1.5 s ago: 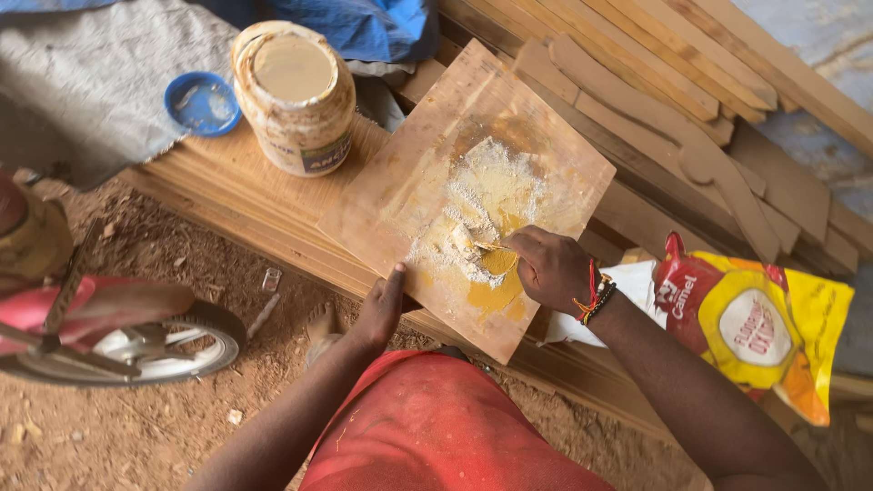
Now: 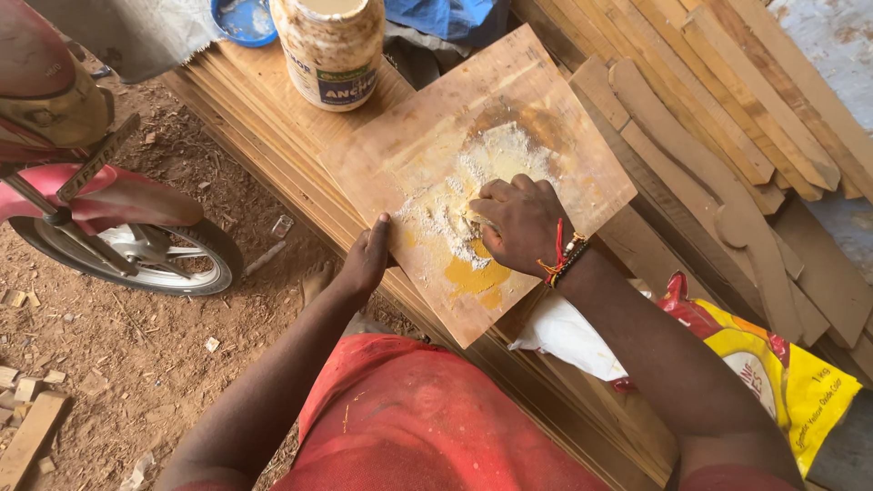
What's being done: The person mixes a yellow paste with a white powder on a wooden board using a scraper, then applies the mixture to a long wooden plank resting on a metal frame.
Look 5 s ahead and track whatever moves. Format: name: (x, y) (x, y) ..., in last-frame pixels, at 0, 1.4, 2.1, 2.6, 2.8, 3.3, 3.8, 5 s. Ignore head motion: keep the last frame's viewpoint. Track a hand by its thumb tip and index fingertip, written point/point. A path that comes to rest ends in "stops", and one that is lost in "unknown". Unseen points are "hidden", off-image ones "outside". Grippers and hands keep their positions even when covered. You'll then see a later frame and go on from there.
small blue scraper: (475, 215) hidden (496, 232) (500, 219) (502, 215) (518, 228) (509, 254) (492, 223)
square wooden mixing board: (475, 184) (475, 191) (479, 189) (478, 176) (481, 169) (484, 169) (484, 167) (483, 177)
left hand: (383, 215)/(391, 254) (384, 216)/(400, 253) (384, 219)/(394, 258) (392, 230)/(392, 269) (395, 232)/(396, 275) (398, 238)/(399, 286) (398, 239)/(397, 284) (387, 225)/(414, 248)
right hand: (490, 231)/(477, 209) (495, 247)/(470, 230) (500, 237)/(493, 221) (524, 207)/(489, 194) (534, 231)/(505, 216) (532, 246)/(526, 228) (510, 261)/(515, 258) (505, 253)/(494, 218)

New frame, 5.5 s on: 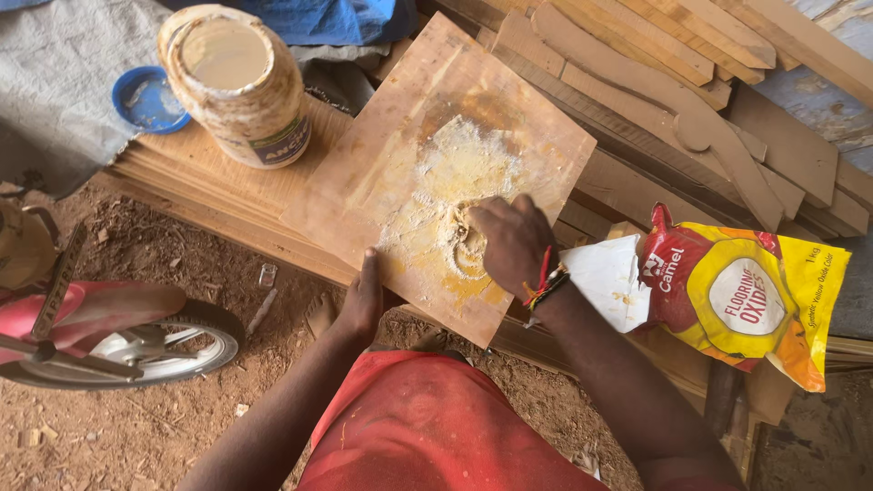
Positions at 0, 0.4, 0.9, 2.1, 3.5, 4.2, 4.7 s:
small blue scraper: (468, 218) (473, 219) (499, 206) (471, 209) (488, 219) (455, 277) (491, 227)
left hand: (367, 255)/(406, 268) (373, 256)/(405, 274) (381, 259)/(400, 287) (383, 259)/(405, 283) (378, 254)/(395, 283) stops
right hand: (497, 230)/(473, 210) (499, 237)/(477, 215) (515, 215)/(496, 199) (490, 231)/(472, 204) (505, 246)/(492, 226) (482, 279)/(463, 280) (504, 242)/(482, 214)

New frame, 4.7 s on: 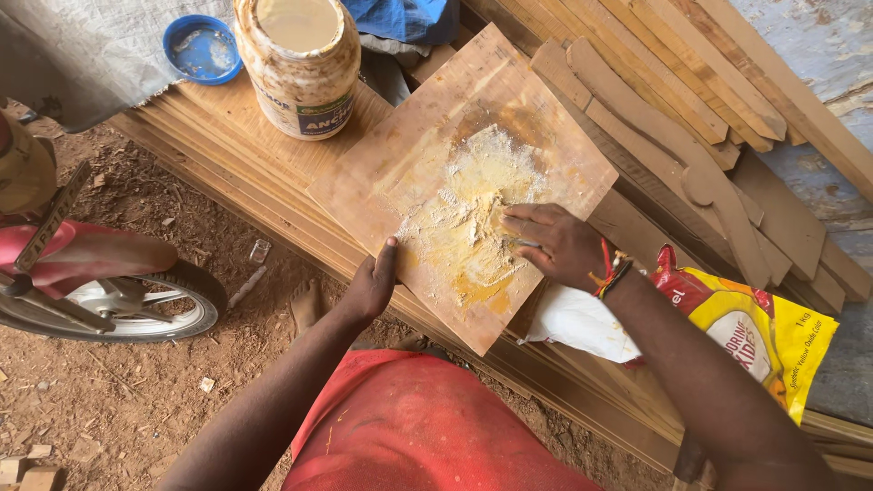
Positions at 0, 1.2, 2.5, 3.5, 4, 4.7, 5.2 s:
small blue scraper: (510, 236) (504, 216) (494, 236) (482, 269) (491, 231) (496, 227) (484, 252)
square wooden mixing board: (468, 185) (468, 174) (474, 166) (474, 170) stops
left hand: (391, 241)/(402, 278) (391, 254)/(405, 256) (404, 262)/(407, 291) (400, 250)/(416, 290) (400, 257)/(413, 294) (402, 265)/(412, 292) (402, 267)/(409, 301)
right hand: (520, 253)/(505, 222) (495, 246)/(505, 213) (485, 280)/(490, 235) (505, 291)/(488, 255) (480, 258)/(483, 227) (492, 251)/(496, 225) (484, 277)/(484, 249)

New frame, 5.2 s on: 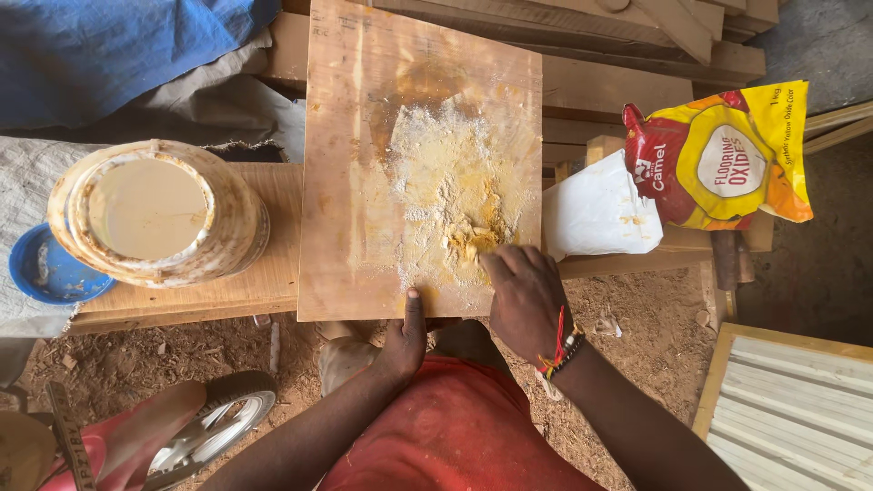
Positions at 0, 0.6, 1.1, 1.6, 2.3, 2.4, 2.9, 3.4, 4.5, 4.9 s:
small blue scraper: (487, 255) (525, 237) (529, 217) (544, 215) (538, 233) (524, 249) (515, 234) (373, 198) (164, 198) (104, 171)
square wooden mixing board: (423, 169) (426, 169) (425, 188) (431, 185) (414, 201) (409, 197) (416, 209) (425, 224) stops
left hand: (413, 293)/(436, 309) (420, 295)/(440, 314) (349, 320)/(380, 312) (402, 302)/(426, 304) (383, 328)/(396, 317) (382, 324)/(394, 316) (350, 337)/(363, 334) (240, 348)/(218, 340) (242, 264)/(40, 229) (241, 265)/(40, 230)
right hand: (502, 278)/(486, 251) (521, 248)/(510, 229) (531, 223)/(526, 206) (546, 217)/(544, 202) (537, 238)/(529, 226) (542, 248)/(531, 243) (520, 238)/(510, 229) (402, 197)/(402, 169) (178, 198)/(155, 198) (106, 147)/(104, 123)

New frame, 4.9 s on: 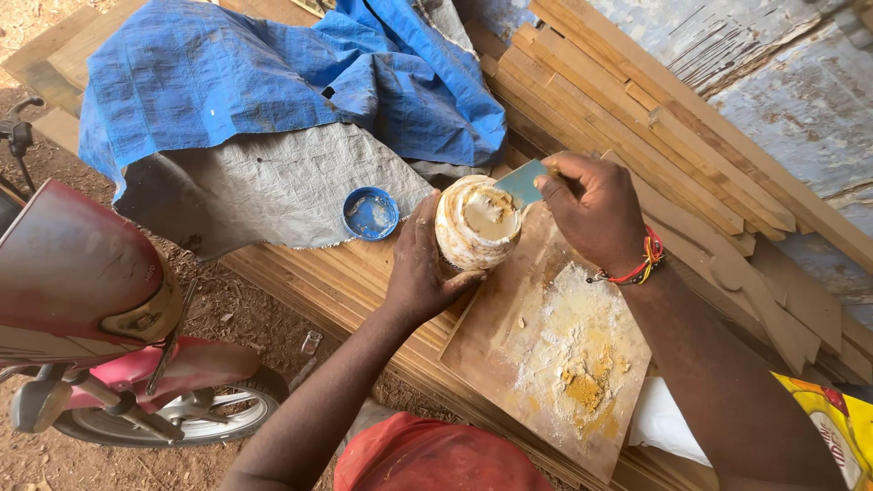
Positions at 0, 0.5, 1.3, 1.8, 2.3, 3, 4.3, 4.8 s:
small blue scraper: (520, 185) (543, 191) (599, 316) (664, 413) (604, 419) (581, 413) (597, 365) (579, 411)
square wooden mixing board: (559, 341) (559, 341) (559, 341) (559, 341) (560, 322) (564, 309) stops
left hand: (486, 272)/(432, 192) (486, 272)/(434, 192) (475, 365)/(412, 308) (522, 436)/(524, 432) (536, 401)/(539, 412) (547, 415)/(555, 434) (538, 417)/(536, 428) (537, 417)/(537, 425)
right hand: (539, 178)/(539, 169) (565, 178)/(566, 192) (613, 328)/(600, 308) (669, 423)/(662, 402) (610, 447)/(602, 418) (599, 433)/(587, 404) (602, 389)/(592, 360) (588, 433)/(582, 403)

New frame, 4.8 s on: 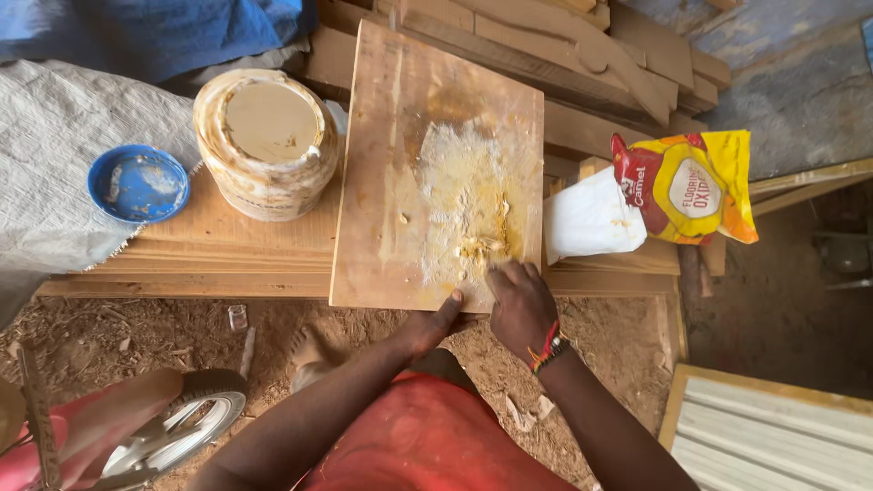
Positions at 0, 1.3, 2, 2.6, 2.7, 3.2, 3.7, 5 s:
small blue scraper: (491, 269) (500, 225) (499, 224) (503, 260) (515, 261) (503, 240) (503, 271) hidden
square wooden mixing board: (441, 175) (440, 180) (442, 183) (447, 190) (447, 185) (454, 192) (450, 194) (447, 193)
left hand: (460, 290)/(466, 291) (457, 295)/(466, 291) (446, 289)/(457, 298) (438, 281)/(455, 276) (439, 276)/(462, 290) (442, 280)/(467, 294) (441, 287)/(464, 286) (435, 284)/(460, 301)
right hand: (506, 284)/(492, 260) (519, 228)/(498, 215) (518, 231)/(498, 224) (525, 268)/(508, 257) (536, 273)/(514, 264) (522, 255)/(502, 243) (520, 281)/(506, 268) (465, 235)/(437, 237)

